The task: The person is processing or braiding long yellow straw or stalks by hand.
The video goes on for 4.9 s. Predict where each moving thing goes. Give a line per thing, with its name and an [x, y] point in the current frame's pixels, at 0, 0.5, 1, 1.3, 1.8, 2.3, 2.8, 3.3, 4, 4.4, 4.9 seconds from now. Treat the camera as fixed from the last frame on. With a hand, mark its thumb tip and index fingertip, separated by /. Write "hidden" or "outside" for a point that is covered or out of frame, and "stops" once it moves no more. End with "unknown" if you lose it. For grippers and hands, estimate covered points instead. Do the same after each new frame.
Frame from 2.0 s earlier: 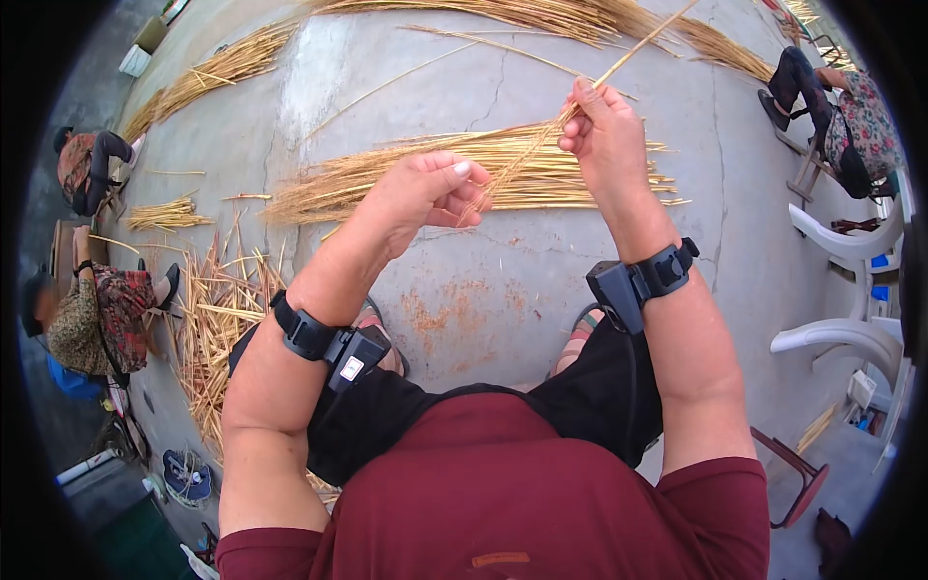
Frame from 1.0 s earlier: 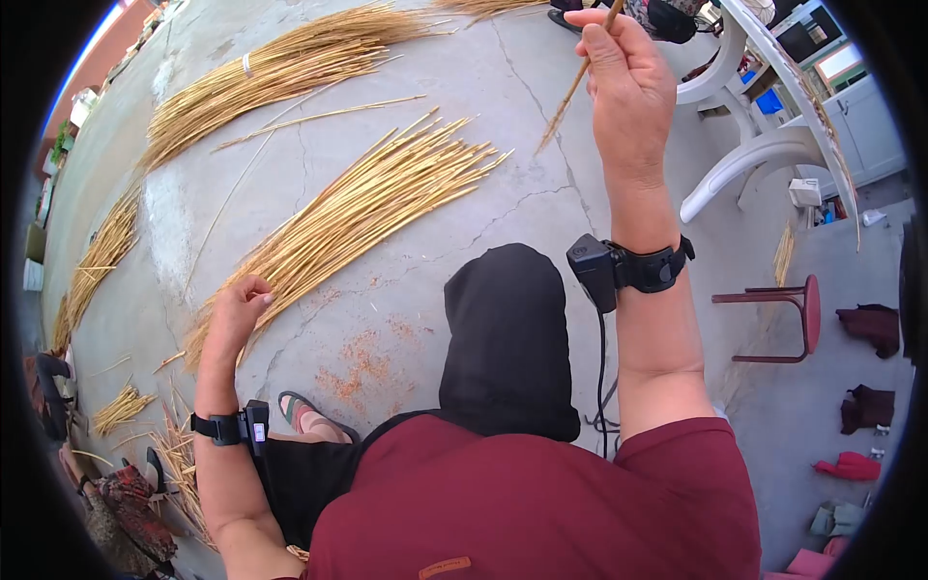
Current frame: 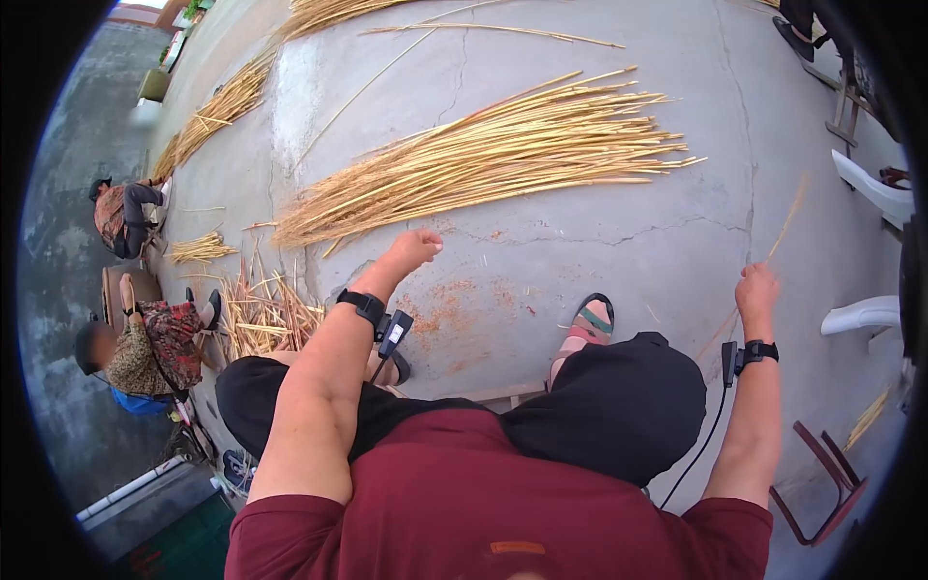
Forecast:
thin yellow straw stalk: [757, 273] [684, 260] [684, 233] stops
yellow stalk with bushy tassel: hidden [460, 209] [420, 212] [330, 173] [265, 247] [368, 155] [379, 183] [367, 168] [419, 132] [381, 161] [350, 185]
left hand: [439, 248]/[439, 246] [451, 213]/[451, 206] [424, 218]/[428, 212] [332, 184]/[329, 172] [237, 335]/[183, 317] [338, 217]/[337, 203] [374, 234]/[369, 240] [360, 220]/[359, 219] [314, 252]/[317, 265] [323, 239]/[333, 229] [336, 241]/[352, 230]
right hand: [749, 280]/[748, 276] [698, 292]/[697, 279] [647, 245]/[643, 235] [568, 231]/[566, 211] [279, 235]/[284, 213] [402, 65]/[399, 83] [366, 182]/[379, 184] [360, 172]/[365, 172] [402, 92]/[409, 108] [366, 119]/[373, 136] [331, 156]/[344, 162]

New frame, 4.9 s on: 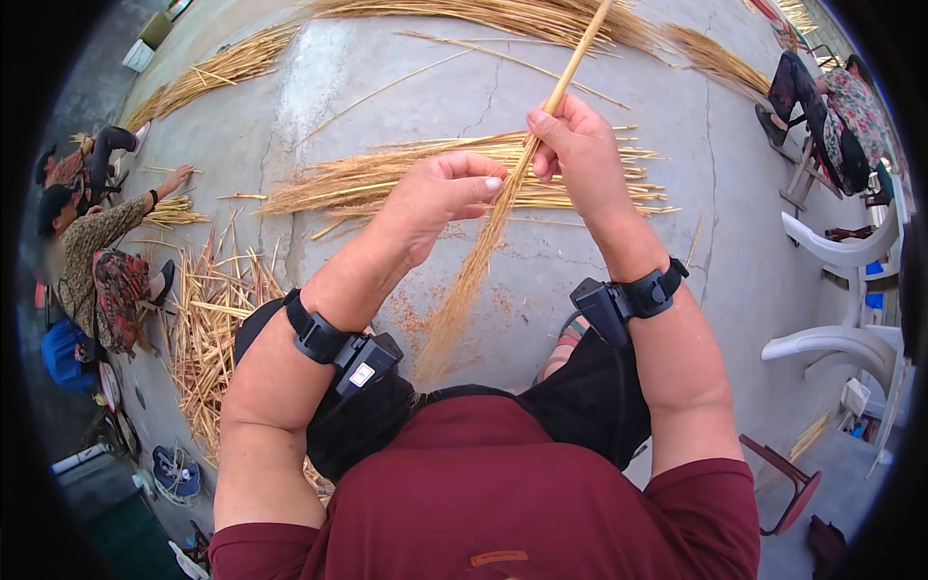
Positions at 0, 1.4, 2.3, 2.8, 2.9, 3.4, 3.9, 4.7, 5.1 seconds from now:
yellow stalk with bushy tassel: [535, 139] [523, 133] [512, 141] [505, 158] [503, 158] [537, 150] [525, 133] [503, 135] [501, 140]
left hand: [499, 179]/[503, 177] [494, 165]/[507, 172] [490, 166]/[491, 174] [481, 165]/[482, 171] [480, 167]/[480, 171] [472, 176]/[472, 177] [494, 181]/[492, 178] [490, 196]/[482, 200] [488, 193]/[483, 199]
right hand: [533, 111]/[533, 120] [532, 109]/[515, 118] [501, 137]/[500, 132] [498, 140]/[496, 137] [497, 141]/[496, 137] [541, 120]/[538, 113] [514, 132]/[516, 125] [500, 148]/[501, 137] [502, 147]/[504, 140]

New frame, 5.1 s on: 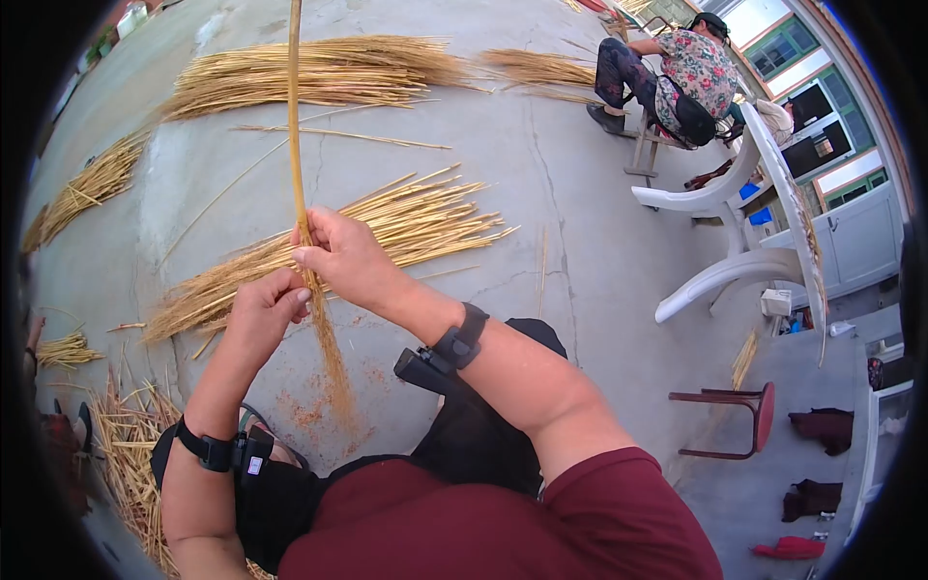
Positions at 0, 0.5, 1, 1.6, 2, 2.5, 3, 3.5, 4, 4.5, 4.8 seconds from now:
yellow stalk with bushy tassel: [304, 241] [316, 240] [312, 241] [306, 246] [321, 236] [316, 238] [313, 241] [301, 251] [330, 235] stops
left hand: [308, 291]/[306, 298] [300, 285]/[309, 285] [301, 291]/[305, 292] [266, 280]/[264, 284] [296, 294]/[299, 286] [297, 291]/[298, 295] [293, 282]/[301, 280] [268, 277]/[269, 279] [278, 278]/[280, 275] [304, 304]/[313, 297] [300, 296]/[308, 293]
right hand: [303, 250]/[305, 241] [306, 238]/[305, 232] [301, 242]/[300, 237] [296, 251]/[296, 245] [314, 220]/[313, 214] [308, 227]/[309, 222] [304, 237]/[307, 231] [292, 256]/[295, 250] [323, 210]/[327, 208] stops

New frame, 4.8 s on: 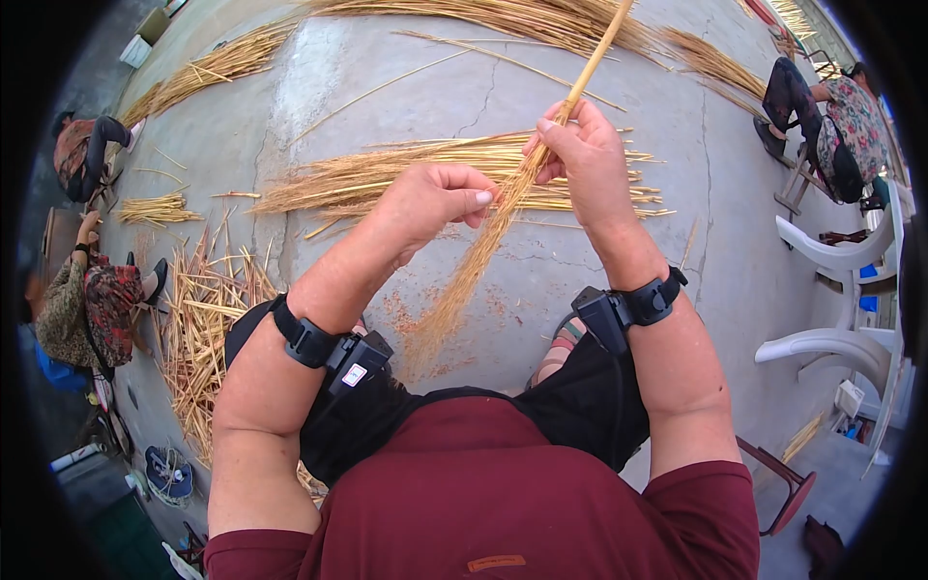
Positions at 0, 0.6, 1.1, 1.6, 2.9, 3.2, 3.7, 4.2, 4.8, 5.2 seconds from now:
yellow stalk with bushy tassel: [541, 148] [534, 152] [535, 163] [591, 144] [512, 165] [512, 164] [505, 163] [502, 165] [499, 169] [498, 174]
left hand: [490, 199]/[499, 199] [498, 211]/[495, 212] [484, 214]/[482, 214] [455, 200]/[465, 193] [475, 214]/[481, 211] [474, 209]/[479, 201] [481, 205]/[472, 212] [473, 215]/[473, 217] [476, 217]/[471, 219] [462, 225]/[459, 226]
right hand: [545, 118]/[545, 117] [530, 130]/[531, 127] [536, 135]/[537, 129] [607, 109]/[603, 103] [494, 177]/[498, 146] [494, 174]/[498, 145] [485, 179]/[490, 147] [483, 184]/[487, 152] [481, 186]/[486, 156] [480, 192]/[482, 164]

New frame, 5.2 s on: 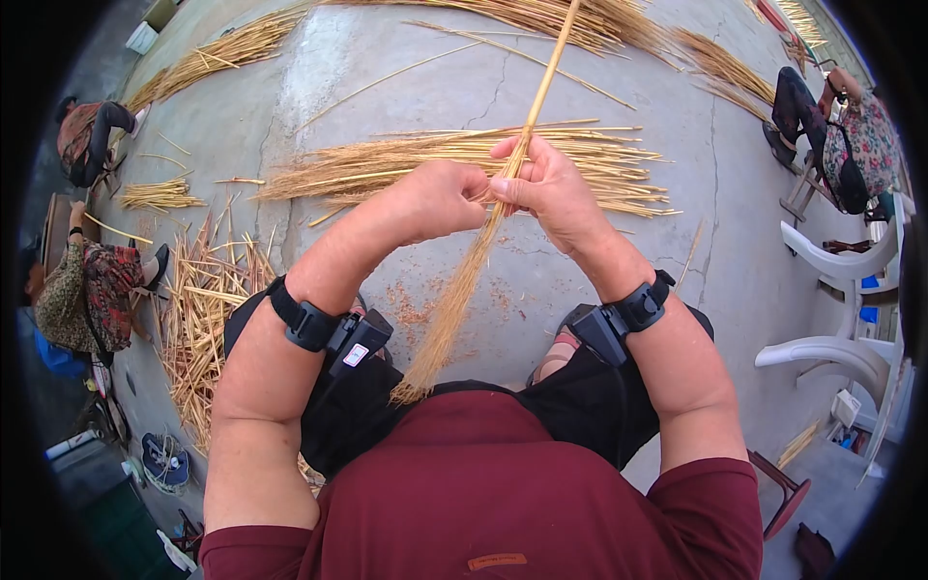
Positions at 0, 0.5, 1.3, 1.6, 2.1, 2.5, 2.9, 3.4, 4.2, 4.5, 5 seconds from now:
yellow stalk with bushy tassel: [513, 164] [528, 156] [523, 155] [524, 154] [525, 152] [528, 152] [582, 141] [563, 141] [554, 143] [543, 149] [584, 143]
left hand: [474, 214]/[472, 215] [494, 212]/[492, 211] [484, 207]/[482, 197] [485, 202]/[486, 193] [487, 198]/[485, 202] [480, 199]/[478, 202] [444, 206]/[451, 206] [508, 183]/[508, 177] [475, 177]/[473, 182] [475, 180]/[472, 181] [449, 152]/[446, 155]
right hand: [495, 181]/[497, 153] [514, 160]/[515, 138] [507, 165]/[515, 144] [508, 164]/[514, 142] [509, 159]/[514, 140] [510, 159]/[515, 141] [584, 113]/[592, 100] [558, 124]/[565, 110] [539, 142]/[548, 125] [527, 151]/[541, 133] [581, 125]/[592, 111]

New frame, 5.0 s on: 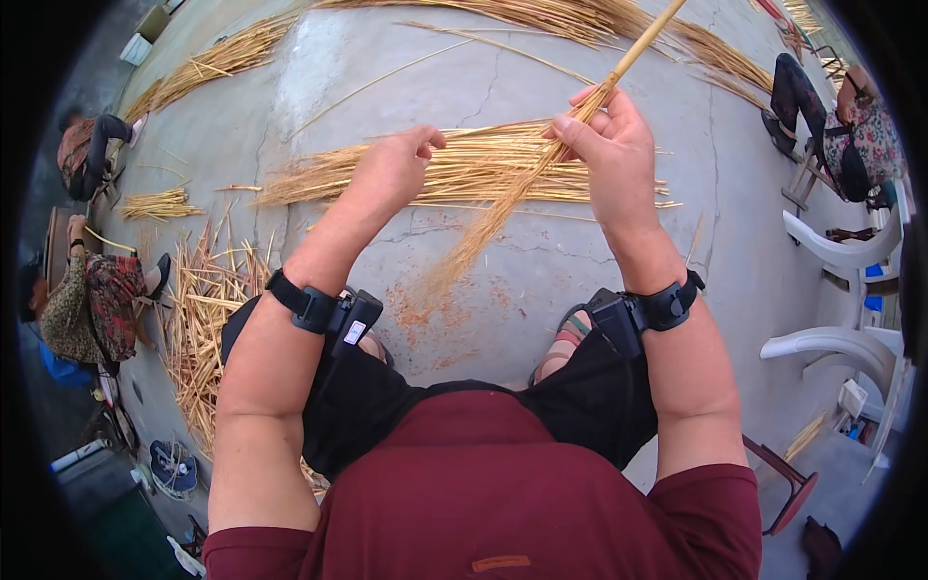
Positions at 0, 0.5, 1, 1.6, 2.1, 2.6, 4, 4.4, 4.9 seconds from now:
yellow stalk with bushy tassel: [567, 136] [569, 134] [559, 135] [575, 132] [579, 129] [568, 132] [588, 120] [574, 125] [569, 127]
left hand: [434, 152]/[432, 155] [496, 170]/[498, 165] [487, 187]/[488, 190] [432, 165]/[420, 167] [476, 182]/[483, 175] [487, 194]/[487, 187] [467, 159]/[471, 145] [497, 192]/[498, 174] [466, 160]/[467, 157]
right hand: [563, 118]/[575, 103] [561, 119]/[573, 104] [553, 121]/[565, 107] [572, 111]/[585, 100] [578, 107]/[591, 98] [563, 110]/[578, 98] [581, 102]/[596, 92] [564, 109]/[581, 99] [558, 113]/[576, 102]

